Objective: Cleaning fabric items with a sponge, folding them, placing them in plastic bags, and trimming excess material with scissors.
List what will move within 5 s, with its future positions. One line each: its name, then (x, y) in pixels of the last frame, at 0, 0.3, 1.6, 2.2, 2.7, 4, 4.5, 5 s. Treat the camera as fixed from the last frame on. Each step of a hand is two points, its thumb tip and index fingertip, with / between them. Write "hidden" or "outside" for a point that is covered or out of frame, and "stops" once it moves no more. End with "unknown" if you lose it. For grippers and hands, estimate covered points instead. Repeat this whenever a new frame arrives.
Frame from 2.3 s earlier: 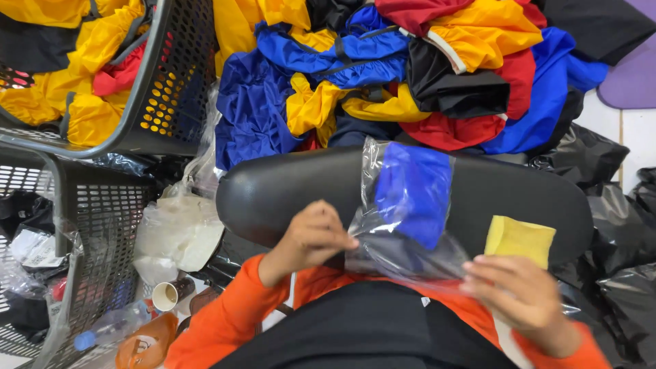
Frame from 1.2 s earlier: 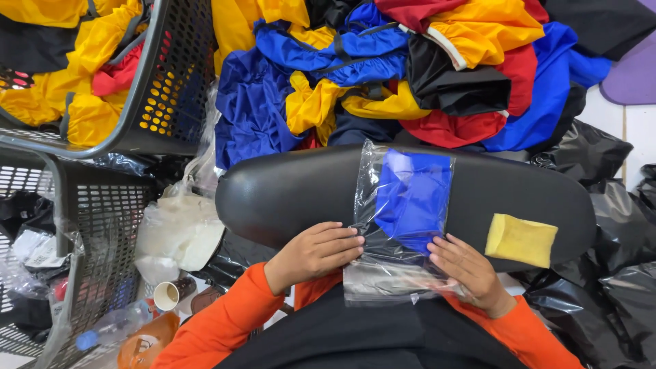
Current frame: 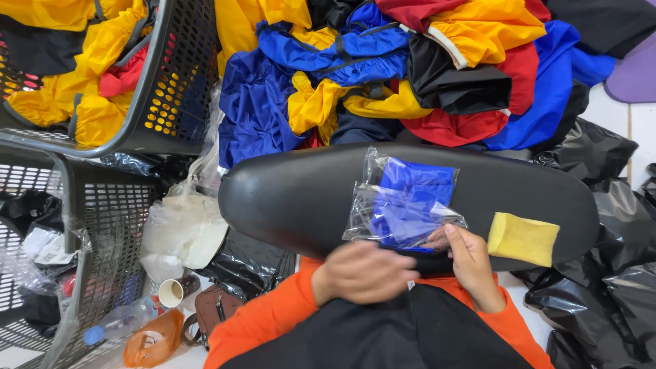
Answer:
folded blue fabric in clear plastic bag: (408, 204) (413, 206) (406, 197) (404, 199) (405, 195) (414, 201) (435, 218) (412, 219)
left hand: (401, 263)/(410, 265) (414, 237)/(417, 192) (404, 226)/(408, 185) (400, 216)/(408, 184) (404, 218)/(408, 184) (390, 215)/(398, 183) (365, 243)/(334, 152) (401, 233)/(368, 170)
right hand: (448, 225)/(427, 238) (447, 230)/(427, 241) (394, 214)/(403, 175) (391, 213)/(402, 174) (390, 215)/(404, 175) (393, 245)/(396, 218) (490, 238)/(464, 216) (453, 225)/(491, 192)

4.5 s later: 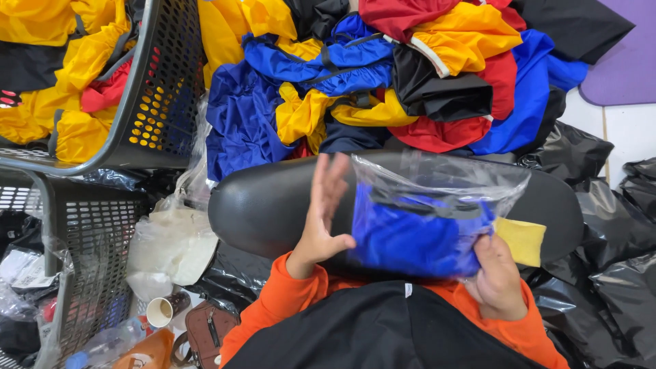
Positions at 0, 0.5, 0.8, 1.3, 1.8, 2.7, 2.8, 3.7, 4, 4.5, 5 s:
folded blue fabric in clear plastic bag: (425, 220) (403, 222) (393, 218) (393, 218) (394, 210) (392, 208) (393, 207) (392, 209) (394, 209) (424, 189) (414, 211)
black plastic mailer bag: hidden hidden hidden hidden hidden (245, 262) (245, 261) (244, 262) (164, 210) (333, 217) (318, 218)
left hand: (357, 247)/(325, 157) (393, 236)/(358, 175) (386, 231)/(370, 177) (382, 230)/(392, 194) (383, 221)/(393, 188) (276, 272)/(277, 262) (274, 271)/(274, 264) (212, 239)/(205, 244) (158, 254)/(149, 232) (293, 252)/(308, 251) (361, 261)/(358, 240)
right hand: (479, 238)/(453, 217) (443, 227)/(478, 193) (390, 231)/(395, 195) (386, 228)/(388, 195) (388, 221)/(389, 191) (381, 229)/(383, 199) (382, 228)/(383, 198) (382, 228)/(382, 199) (383, 229)/(385, 200) (416, 234)/(432, 199) (427, 219)/(444, 190)

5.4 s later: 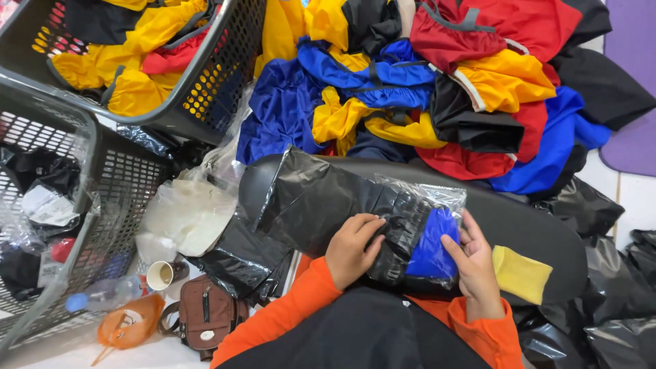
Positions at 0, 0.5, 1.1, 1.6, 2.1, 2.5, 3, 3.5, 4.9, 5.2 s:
folded blue fabric in clear plastic bag: (433, 236) (519, 227) (449, 243) (430, 250) (424, 255) (415, 259) (411, 257) (405, 262) (413, 254) (410, 247)
black plastic mailer bag: (340, 210) (346, 207) (331, 200) (334, 195) (333, 197) (331, 193) (319, 202) (318, 198) (398, 176) (388, 180)
left hand: (382, 236)/(384, 220) (380, 225)/(393, 208) (379, 223)/(394, 199) (383, 231)/(397, 206) (387, 233)/(402, 209) (384, 233)/(403, 208) (377, 231)/(384, 218) (372, 228)/(381, 215) (377, 250)/(354, 212) (368, 242)/(354, 211)
right hand: (442, 237)/(460, 209) (522, 260)/(577, 237) (452, 274)/(489, 243) (479, 252)/(520, 226) (429, 245)/(453, 195) (416, 247)/(417, 218) (413, 242)/(421, 211) (406, 252)/(401, 231) (427, 226)/(444, 228) (403, 308)/(401, 262)

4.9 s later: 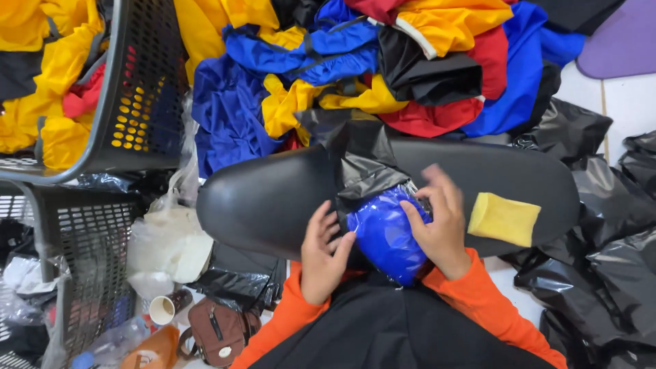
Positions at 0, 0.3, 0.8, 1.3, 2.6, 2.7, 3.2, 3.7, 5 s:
folded blue fabric in clear plastic bag: (392, 232) (387, 225) (383, 215) (377, 223) (355, 219) (349, 223) (354, 225) (358, 227) hidden
black plastic mailer bag: (359, 156) (351, 162) (350, 163) (349, 163) (326, 169) (326, 172) (341, 182) (380, 175) (391, 180)
left hand: (355, 235)/(325, 202) (347, 229)/(326, 201) (352, 233)/(346, 205) (356, 239)/(327, 199) (352, 253)/(314, 208) (347, 254)/(301, 212) (357, 268)/(326, 220) (368, 258)/(327, 211) (370, 262)/(370, 253)
right hand: (399, 200)/(417, 198) (394, 286)/(378, 243) (371, 245)/(369, 202) (390, 247)/(370, 221) (362, 218)/(353, 206) (361, 226)/(346, 209) (382, 223)/(378, 223) (374, 247)/(367, 224) (384, 247)/(376, 238)

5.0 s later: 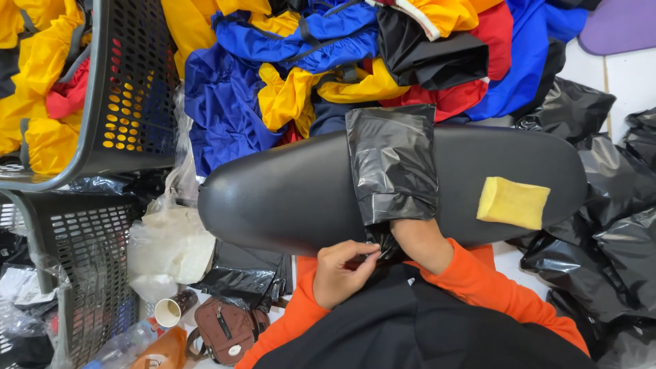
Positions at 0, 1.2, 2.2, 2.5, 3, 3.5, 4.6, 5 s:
black plastic mailer bag: (394, 169) (399, 197) (409, 198) (416, 195) (411, 192) (413, 184) (412, 188) (408, 190)
left hand: (375, 256)/(376, 248) (358, 250)/(360, 246) (378, 240)/(387, 227) (366, 215)/(371, 196) (367, 205)/(374, 193) (414, 214)/(407, 186) (406, 215)/(407, 173) (319, 209)/(362, 171)
right hand: (387, 238)/(378, 229) (451, 252)/(450, 248) (458, 244)/(446, 244) (458, 217)/(452, 235) (424, 254)/(429, 234) (384, 222)/(387, 183) (374, 238)/(389, 185) (384, 237)/(389, 194)

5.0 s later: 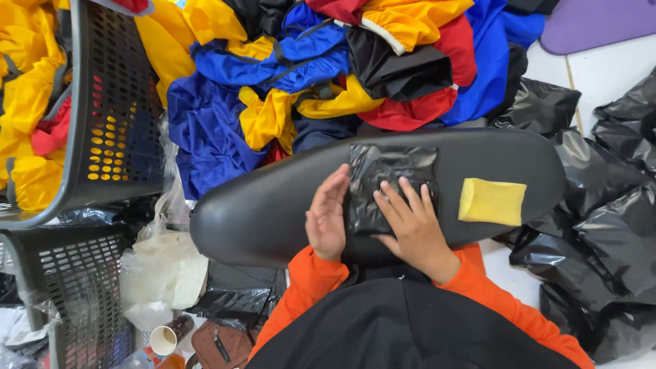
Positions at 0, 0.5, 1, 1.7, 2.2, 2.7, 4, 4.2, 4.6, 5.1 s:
black plastic mailer bag: (392, 188) (390, 209) (392, 208) (621, 206) hidden hidden hidden hidden hidden hidden
blue fabric cover with dark strap: (277, 60) (277, 60) (277, 60) (277, 60) (277, 60) (274, 72) (325, 120) (324, 126) (327, 130) (325, 122)
left hand: (306, 212)/(345, 173) (357, 224)/(359, 194) (377, 215)/(374, 202) (408, 210)/(422, 183) (357, 144)/(369, 145) (335, 143)/(344, 136) (366, 176)/(346, 145) (360, 178)/(338, 150) (348, 168)/(332, 158) (363, 179)/(360, 178)
right hand: (374, 236)/(373, 193) (445, 202)/(421, 190) (416, 217)/(426, 192) (637, 234)/outside (353, 112)/(345, 95) (328, 97)/(326, 88) (362, 171)/(377, 167) (375, 164)/(400, 172) (385, 168)/(398, 166) (372, 173)/(374, 162)

